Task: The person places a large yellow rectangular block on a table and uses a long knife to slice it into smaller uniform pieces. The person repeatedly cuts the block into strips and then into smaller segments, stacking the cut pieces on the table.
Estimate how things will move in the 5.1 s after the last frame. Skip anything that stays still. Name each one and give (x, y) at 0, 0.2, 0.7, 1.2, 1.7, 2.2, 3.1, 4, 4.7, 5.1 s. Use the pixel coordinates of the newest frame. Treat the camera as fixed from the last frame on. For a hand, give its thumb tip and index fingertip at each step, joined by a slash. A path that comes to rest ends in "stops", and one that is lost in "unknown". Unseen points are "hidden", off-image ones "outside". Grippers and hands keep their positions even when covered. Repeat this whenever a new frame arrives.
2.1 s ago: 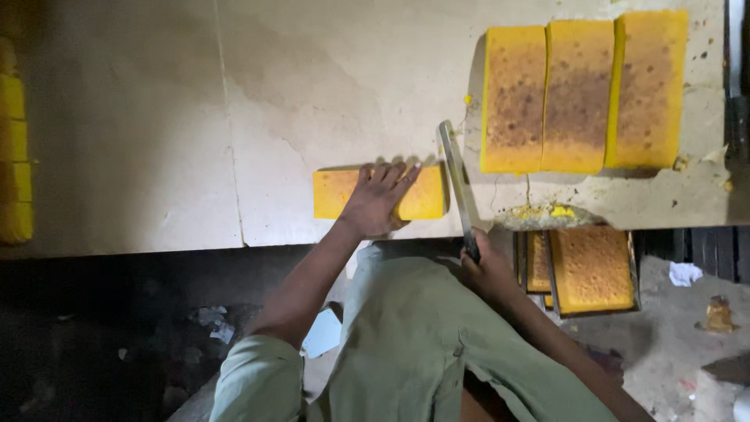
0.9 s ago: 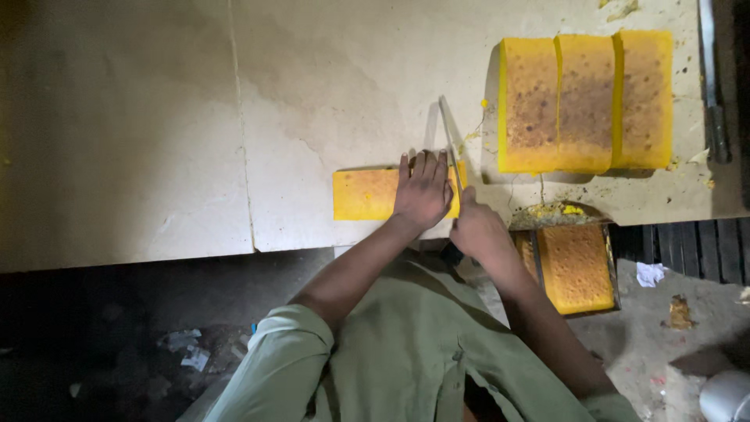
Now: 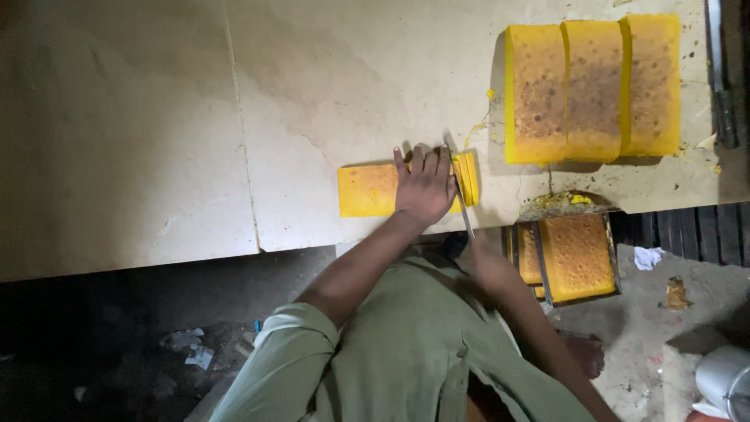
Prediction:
long knife with black handle: (464, 213) (460, 217) (461, 222) (445, 158) (451, 175) (451, 211) (437, 155) (449, 225) (448, 221) (436, 169)
yellow cake block: (407, 186) (406, 187) (410, 187) (412, 187) (415, 185) (419, 182) (424, 183) (425, 179) (433, 180) (437, 179)
left hand: (451, 180)/(441, 148) (450, 180)/(440, 148) (448, 181)/(438, 150) (445, 181)/(435, 149) (443, 178)/(433, 149) (441, 179)/(430, 149) (437, 177)/(426, 145) (431, 175)/(419, 146) stops
right hand: (456, 268)/(475, 237) (460, 280)/(470, 250) (459, 283)/(476, 236) (444, 227)/(462, 195) (447, 237)/(463, 205) (455, 267)/(464, 237) (437, 223)/(452, 192) (440, 287)/(457, 250) (446, 294)/(457, 253) (428, 232)/(446, 201)

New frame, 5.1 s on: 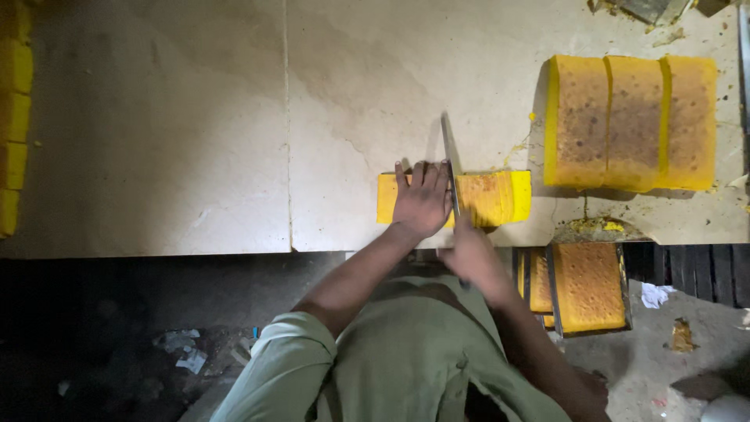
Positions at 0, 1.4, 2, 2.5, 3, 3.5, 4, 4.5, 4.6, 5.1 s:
long knife with black handle: (454, 188) (455, 235) (449, 208) (442, 190) (446, 236) (441, 213) (438, 186) (438, 217) (437, 195) (433, 223)
yellow cake block: (455, 198) (460, 200) (463, 199) (468, 209) (468, 203) (467, 204) (474, 209) stops
left hand: (448, 196)/(441, 163) (442, 195)/(435, 166) (439, 196)/(432, 165) (436, 198)/(432, 165) (436, 198)/(430, 166) (432, 202)/(426, 169) (430, 203)/(427, 169) (429, 202)/(424, 170) stops
right hand: (440, 249)/(460, 220) (451, 290)/(466, 250) (443, 269)/(462, 231) (435, 242)/(456, 207) (442, 294)/(456, 257) (439, 280)/(453, 235) (430, 247)/(451, 212) (433, 272)/(453, 235) (431, 254)/(453, 217) (427, 288)/(447, 247)

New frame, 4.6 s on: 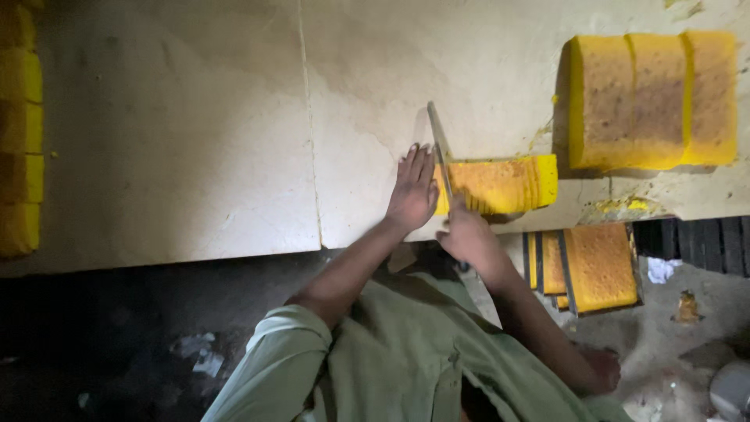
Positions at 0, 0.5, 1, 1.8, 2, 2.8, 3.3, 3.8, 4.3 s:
long knife with black handle: (445, 176) (442, 205) (448, 234) (437, 220) (435, 174) (425, 176) (430, 242) (448, 159) (569, 152)
thin yellow cake end slice: hidden hidden hidden hidden hidden hidden hidden (407, 177) (378, 199)
left hand: (436, 183)/(430, 150) (435, 183)/(428, 150) (432, 186)/(427, 151) (429, 186)/(423, 152) (427, 188)/(424, 153) (415, 185)/(407, 153) (414, 188)/(409, 155) (413, 183)/(400, 163) (394, 168)/(393, 155)
right hand: (441, 236)/(462, 197) (438, 269)/(457, 228) (442, 295)/(458, 256) (432, 272)/(449, 234) (426, 233)/(448, 194) (421, 229)/(444, 194) (424, 297)/(438, 266) (452, 232)/(462, 216) (568, 215)/(573, 201)

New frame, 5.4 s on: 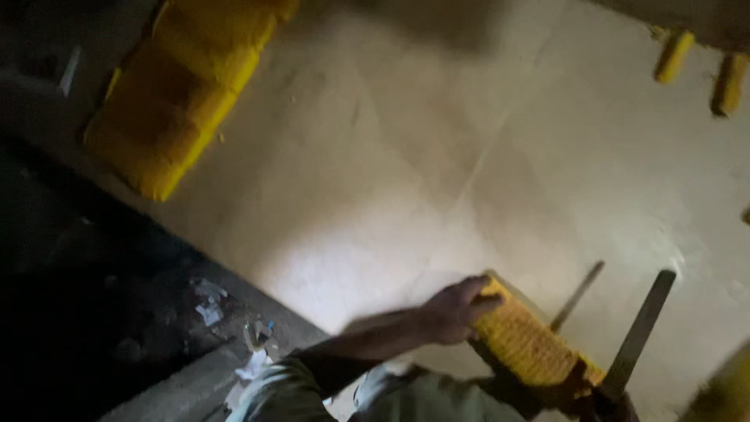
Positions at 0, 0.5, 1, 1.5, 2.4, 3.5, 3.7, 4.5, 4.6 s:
long knife with black handle: (633, 346) (463, 33) (526, 304) outside outside (558, 384) (576, 372) (576, 417) outside
yellow cake block: (533, 343) outside hidden hidden hidden hidden hidden hidden hidden
yellow cake block: (709, 364) (709, 364) (709, 364) (709, 364) (616, 379) (503, 354) (501, 350) (487, 346) (487, 346)
yellow cake trimming: hidden hidden hidden hidden hidden hidden hidden (557, 378) (613, 342)
left hand: (471, 327)/(495, 295) (333, 62)/(320, 39) (392, 230)/(384, 196) outside/(589, 419) (618, 336)/(631, 302) (555, 399)/(579, 363) (555, 395)/(573, 361) (544, 390)/(556, 378) (560, 371)/(571, 359)
right hand: (526, 320)/(538, 309) (456, 80)/(447, 71) (505, 350)/(504, 346) outside outside outside outside/(562, 418) outside outside

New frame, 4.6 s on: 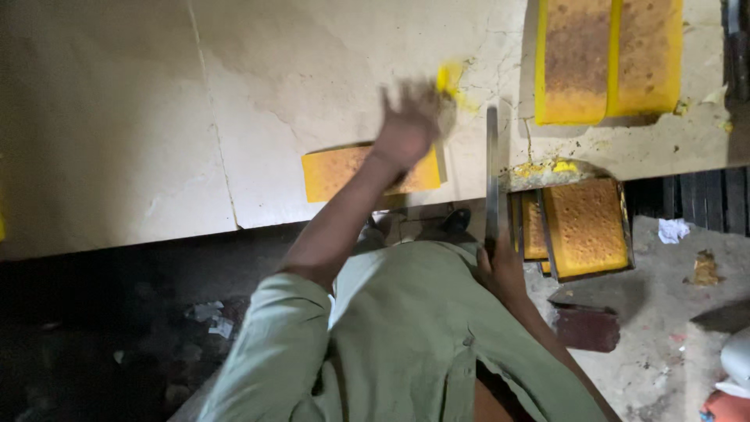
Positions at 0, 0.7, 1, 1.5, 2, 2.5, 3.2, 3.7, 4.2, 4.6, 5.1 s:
long knife with black handle: (492, 188) (426, 140) (427, 163) (435, 193) (418, 129) (423, 136) (407, 130) (414, 146) (417, 176) (414, 153) (408, 134)
yellow cake block: (371, 171) (360, 162) (364, 163) (366, 164) (371, 162) (371, 164) (370, 164) (375, 159) (378, 159) (380, 154) (384, 160)
yellow cake trimming: (449, 80) outside stops
left hand: (434, 140)/(437, 123) (416, 150)/(406, 117) (415, 150)/(405, 117) (414, 148)/(401, 115) (414, 150)/(401, 116) (410, 150)/(396, 114) (407, 151)/(392, 115) (404, 150)/(390, 114) stops
right hand: (479, 251)/(492, 233) (428, 210)/(440, 173) (438, 227)/(442, 197) (431, 250)/(450, 208) (421, 207)/(434, 171) (424, 199)/(438, 171) (412, 197)/(429, 158) (408, 217)/(428, 170) (417, 243)/(437, 206) (413, 228)/(423, 184) (406, 203)/(424, 166)

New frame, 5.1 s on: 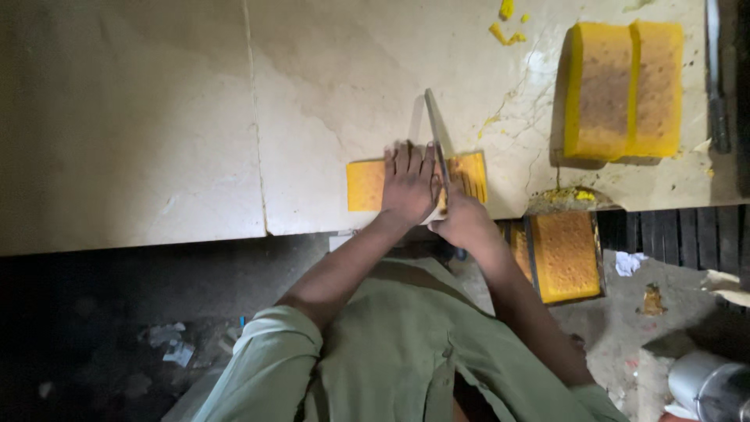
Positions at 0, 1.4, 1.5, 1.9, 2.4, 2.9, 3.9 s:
long knife with black handle: (442, 162) (439, 174) (447, 219) (435, 161) (436, 178) (438, 206) (429, 161)
yellow cake block: (416, 183) (425, 177) (423, 177) (428, 179) (429, 177) (432, 177) (438, 176)
right hand: (432, 227)/(453, 194) (434, 242)/(448, 209) (438, 278)/(452, 245) (431, 224)/(447, 195) (434, 238)/(449, 205) (443, 264)/(451, 236) (425, 224)/(441, 201)

